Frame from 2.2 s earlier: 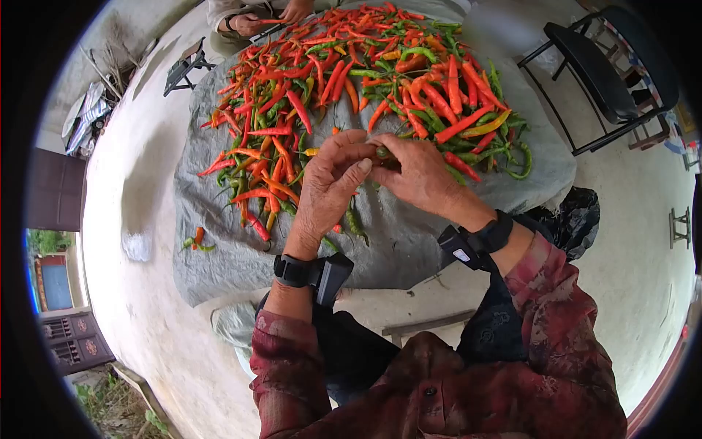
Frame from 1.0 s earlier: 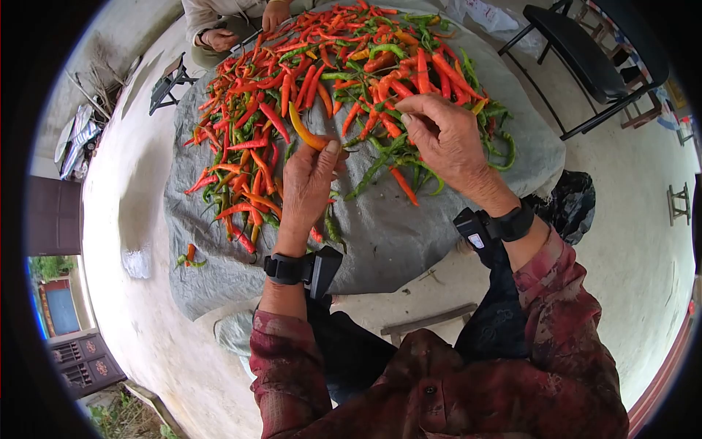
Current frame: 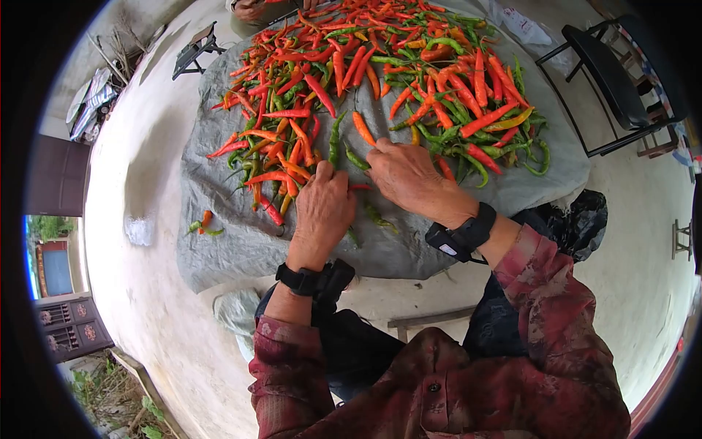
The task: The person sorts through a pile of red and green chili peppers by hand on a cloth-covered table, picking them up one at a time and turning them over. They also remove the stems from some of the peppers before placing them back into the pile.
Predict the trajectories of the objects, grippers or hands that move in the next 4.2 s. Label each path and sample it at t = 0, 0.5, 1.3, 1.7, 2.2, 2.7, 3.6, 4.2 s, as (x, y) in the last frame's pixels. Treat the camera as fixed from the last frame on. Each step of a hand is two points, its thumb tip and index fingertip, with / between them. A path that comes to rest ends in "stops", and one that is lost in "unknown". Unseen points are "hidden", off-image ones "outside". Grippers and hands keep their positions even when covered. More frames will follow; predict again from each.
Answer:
long green chili pepper: (335, 137) (335, 137) (338, 137) (393, 134) (441, 59) (485, 99) stops
small curved red chili pepper: (358, 187) (358, 187) (358, 187) (358, 187) (358, 175) (369, 164) (441, 61) hidden
small olive-green chili pepper: (378, 217) (378, 217) (378, 217) (378, 217) (378, 217) (378, 217) (377, 216) (409, 87)
left hand: (347, 192)/(340, 187) (347, 166)/(338, 162) (341, 165)/(327, 155) (361, 156)/(349, 150) (346, 179)/(343, 162) (368, 155)/(372, 150) (357, 216)/(371, 199) (272, 161)/(258, 149)
right hand: (374, 174)/(378, 165) (370, 150)/(374, 143) (441, 115)/(449, 91) (388, 155)/(393, 157) (422, 91)/(415, 101) (422, 117)/(411, 127) (389, 159)/(390, 163) (430, 101)/(413, 113)

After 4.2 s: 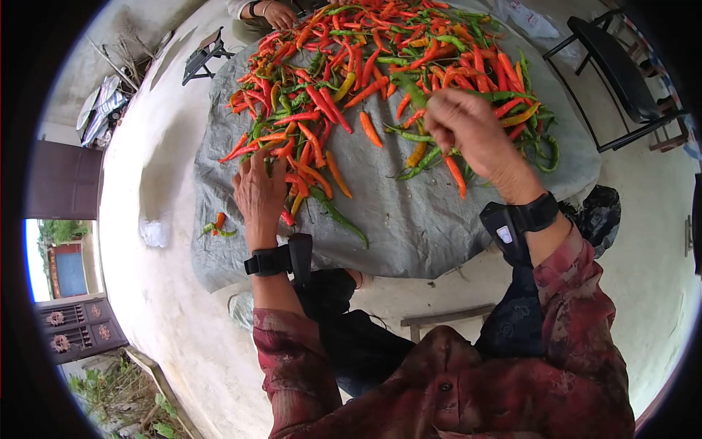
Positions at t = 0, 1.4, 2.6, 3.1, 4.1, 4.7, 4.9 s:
long orange-red chili pepper: hidden (364, 168) (401, 167) (442, 55) hidden hidden hidden
curved orange-red chili pepper: hidden (379, 195) (379, 195) (379, 195) (377, 161) (526, 61) (526, 61)
orange chili pepper: hidden hidden hidden (394, 170) (394, 170) (401, 159) (382, 131)
left hand: (281, 164)/(268, 152) (346, 145)/(353, 137) (391, 169)/(400, 151) (350, 160)/(346, 153) (368, 174)/(362, 157) (391, 167)/(390, 152) (376, 154)/(372, 144)
right hand: (431, 101)/(416, 113) (377, 170)/(382, 165) (403, 178)/(416, 174) (480, 83)/(452, 97) (407, 169)/(422, 164) (460, 92)/(439, 107) (431, 130)/(427, 145)

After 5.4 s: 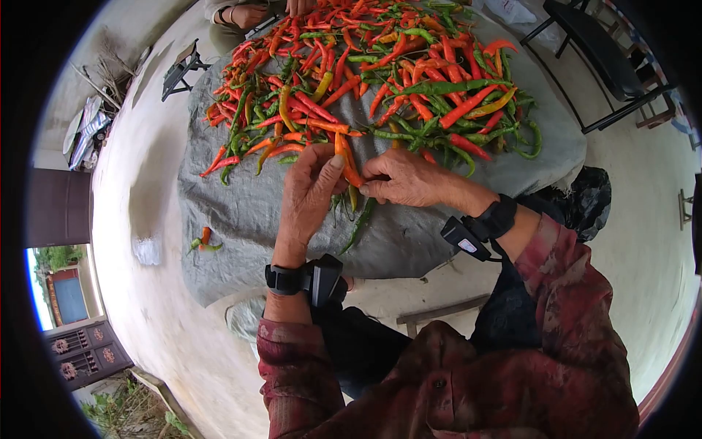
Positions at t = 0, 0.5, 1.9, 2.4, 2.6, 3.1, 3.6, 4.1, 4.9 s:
orange chili pepper: (347, 160) (461, 37) stops
curved light green chili pepper: hidden hidden (344, 134) (346, 126) (346, 122) (348, 113) (370, 114) (433, 54) (433, 54)
long wrinkled red chili pepper: hidden hidden hidden (364, 167) (364, 167) (364, 167) (364, 167) (370, 170) (357, 125)
left hand: (340, 159)/(338, 155) (307, 136)/(300, 128) (325, 174)/(330, 139) (308, 168)/(317, 154) (316, 168)/(321, 155) (333, 169)/(322, 152) (350, 166)/(348, 147) (341, 175)/(347, 156) (316, 178)/(303, 150)
right hand: (358, 193)/(369, 189) (415, 95)/(404, 107) (417, 163)/(415, 163) (384, 148)/(392, 142) (382, 152)/(389, 150) (377, 129)/(385, 139) (409, 125)/(407, 140) (388, 142)/(390, 143) (398, 138)/(404, 136)

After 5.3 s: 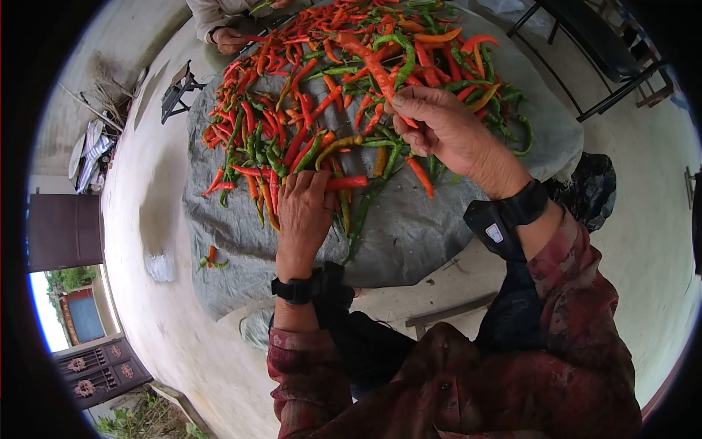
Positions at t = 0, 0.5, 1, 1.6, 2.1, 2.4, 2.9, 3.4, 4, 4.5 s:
long wrinkled red chili pepper: (375, 69) (433, 78) stops
straight red chili pepper: (347, 182) (345, 172) (373, 39) hidden hidden hidden hidden hidden hidden hidden
tapered green chili pepper: (309, 153) (309, 153) (309, 153) (306, 163) (304, 172) (308, 174) (448, 49) stops
small orange chili pepper: hidden hidden hidden hidden hidden hidden hidden (342, 164) (329, 161) (279, 52)
long yellow chili pepper: hidden hidden hidden hidden hidden hidden hidden (343, 186) (363, 183) (279, 182)
left hand: (330, 191)/(326, 173) (328, 185)/(325, 167) (299, 177)/(293, 161) (323, 181)/(314, 158) (311, 176)/(304, 156) (307, 176)/(304, 158) (366, 198)/(349, 183) (398, 223)/(403, 208) (374, 191)/(352, 173) (307, 183)/(306, 168)
right hand: (395, 97)/(388, 109) (362, 178)/(375, 169) (411, 76)/(385, 98) (367, 189)/(367, 181) (341, 202)/(345, 192) (339, 201)/(348, 198) (388, 98)/(373, 113) (349, 184)/(362, 198) (336, 166)/(325, 163) (363, 143)/(347, 121)

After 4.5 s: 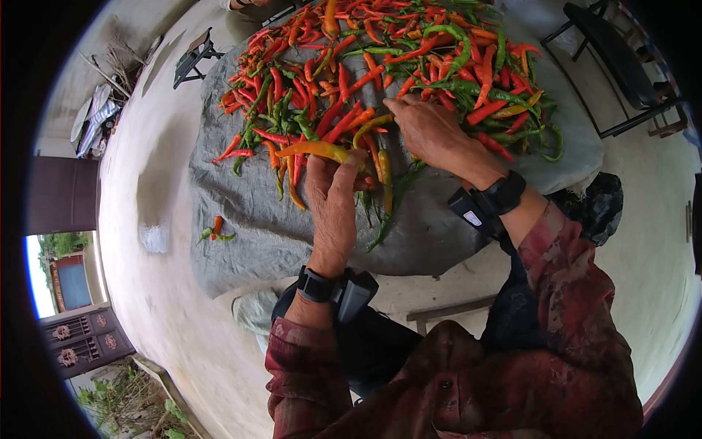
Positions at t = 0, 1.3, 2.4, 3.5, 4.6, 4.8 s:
long yellow chili pepper: (317, 149) (359, 141) hidden hidden hidden hidden
olive-yellow chili pepper: (386, 179) (467, 27) (486, 36) (486, 36) (486, 36) hidden
short green chili pepper: hidden hidden hidden hidden (358, 189) (350, 174)
left hand: (351, 154)/(348, 140) (394, 154)/(391, 147) (389, 190)/(380, 166) (352, 173)/(353, 160) (348, 194)/(341, 183) (350, 182)/(340, 175)
right hand: (403, 125)/(390, 100) (470, 65)/(450, 67) (412, 148)/(408, 138) (414, 146)/(408, 131) (408, 154)/(403, 151) (402, 173)/(400, 167)

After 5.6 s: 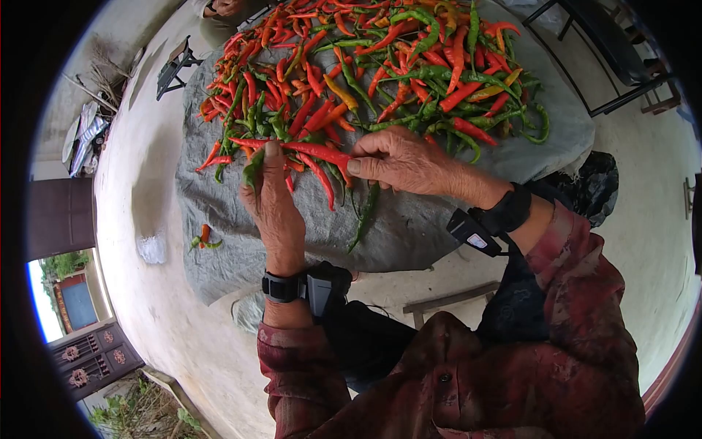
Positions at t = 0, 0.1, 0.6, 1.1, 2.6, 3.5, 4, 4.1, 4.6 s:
smooth long red chili pepper: (318, 151) (331, 138) hidden hidden hidden hidden hidden hidden hidden
short green chili pepper: (253, 167) (236, 175) (337, 165) (361, 165) hidden hidden hidden hidden hidden
heap of red and green chili peppers: (454, 71) (454, 71) (454, 71) (454, 71) (418, 56) (388, 58) (378, 53) (375, 59) (361, 63)
left hand: (270, 148)/(278, 146) (249, 152)/(258, 148) (336, 169)/(330, 151) (349, 178)/(341, 161) (288, 188)/(282, 170) (333, 100)/(333, 82) (331, 67)/(336, 52) (293, 80)/(289, 65) (359, 143)/(361, 118)
right hand: (344, 168)/(353, 175) (358, 149)/(368, 158) (387, 91)/(375, 123) (367, 184)/(392, 174) (462, 37)/(461, 34) (345, 205)/(332, 191) (430, 129)/(430, 122) (438, 126)/(438, 119) (450, 117)/(456, 116)

